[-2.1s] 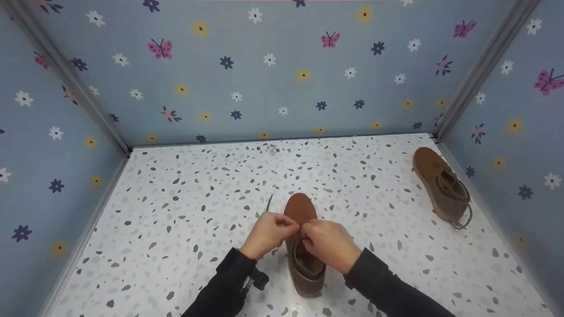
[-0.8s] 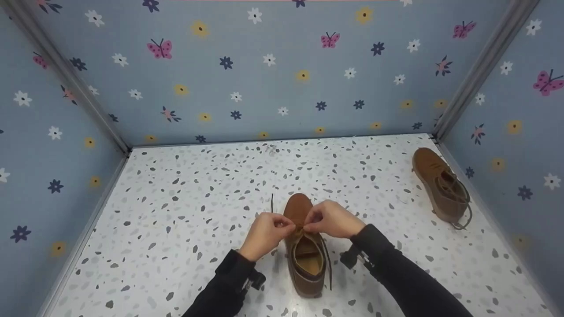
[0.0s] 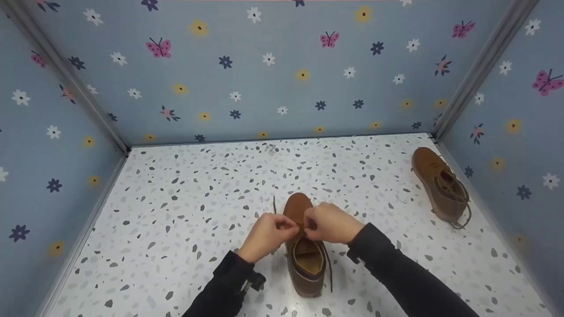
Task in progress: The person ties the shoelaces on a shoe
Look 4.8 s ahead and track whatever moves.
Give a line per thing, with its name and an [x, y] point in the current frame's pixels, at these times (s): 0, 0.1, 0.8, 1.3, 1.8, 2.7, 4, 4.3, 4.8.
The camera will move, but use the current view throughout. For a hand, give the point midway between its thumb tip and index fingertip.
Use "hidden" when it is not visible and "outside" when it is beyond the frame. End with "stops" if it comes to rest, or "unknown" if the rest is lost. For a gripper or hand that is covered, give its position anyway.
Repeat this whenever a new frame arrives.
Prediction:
left hand: [291, 226] [292, 228] [295, 230] [292, 212] [295, 218] [292, 213] [284, 221] [277, 222] [282, 223]
right hand: [303, 226] [303, 226] [303, 219] [300, 217] [296, 221] [294, 229] [307, 215] [311, 216] [308, 220]

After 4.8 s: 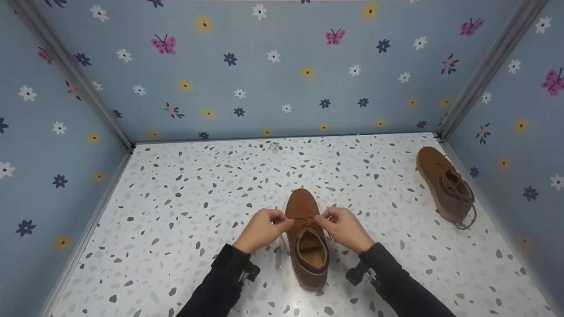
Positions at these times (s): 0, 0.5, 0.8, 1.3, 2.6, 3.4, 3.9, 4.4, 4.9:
left hand: [285, 221] [279, 220] [273, 222] [276, 226] [273, 220] [267, 225] stops
right hand: [311, 218] [316, 222] [322, 224] [318, 232] [327, 225] [337, 232] [338, 234] [337, 228] [335, 230]

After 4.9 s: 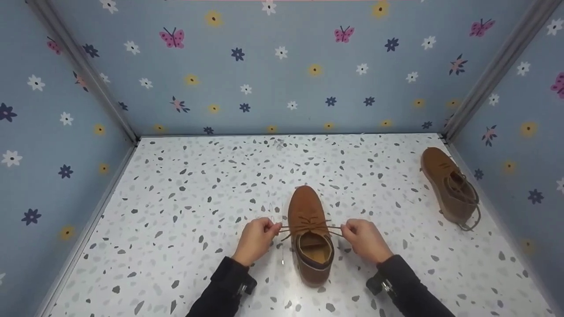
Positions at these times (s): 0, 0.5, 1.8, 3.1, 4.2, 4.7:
brown suede lace-up shoe: [310, 235] [310, 235] [283, 204] [264, 169] stops
left hand: [272, 225] [273, 219] [275, 212] [257, 173] [249, 176] [264, 191]
right hand: [339, 228] [338, 225] [286, 220] [263, 182] [284, 176] [417, 163]

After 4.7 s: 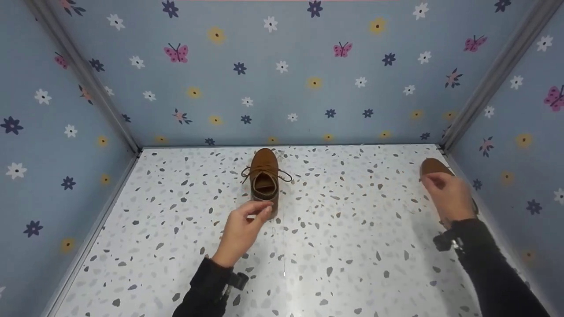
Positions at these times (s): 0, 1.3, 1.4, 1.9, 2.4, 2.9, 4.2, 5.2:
brown suede lace-up shoe: [434, 169] [445, 192] [446, 193] [413, 182] [360, 210] [322, 227] [307, 244] [311, 250]
left hand: [266, 203] [319, 243] [318, 242] [314, 233] [315, 215] [304, 220] [293, 231] [280, 219]

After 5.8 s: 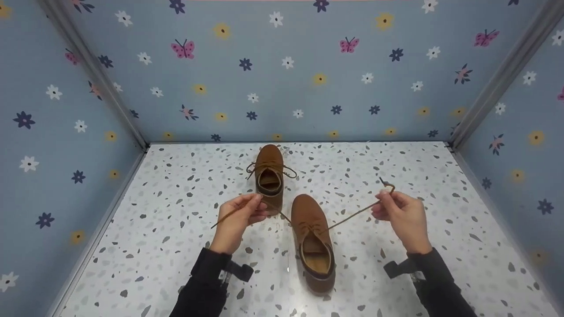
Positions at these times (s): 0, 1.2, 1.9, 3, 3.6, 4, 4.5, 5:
left hand: [256, 194] [293, 223] [287, 212] [311, 191] [346, 206] [330, 207] [309, 197] [268, 195]
right hand: [372, 191] [325, 232] [335, 218] [361, 210] [377, 208] [373, 206] [358, 186] [296, 174]

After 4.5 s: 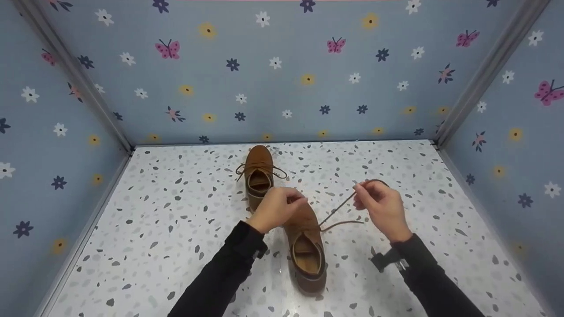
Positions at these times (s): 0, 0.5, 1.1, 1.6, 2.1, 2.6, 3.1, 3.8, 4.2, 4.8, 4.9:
left hand: [299, 197] [257, 197] [269, 202] [290, 218] [290, 220] [289, 218] [291, 224] [290, 220] stops
right hand: [347, 185] [285, 175] [281, 192] [315, 221] [320, 225] [337, 187] [341, 200] [313, 233] [304, 239] [303, 233] [304, 234]

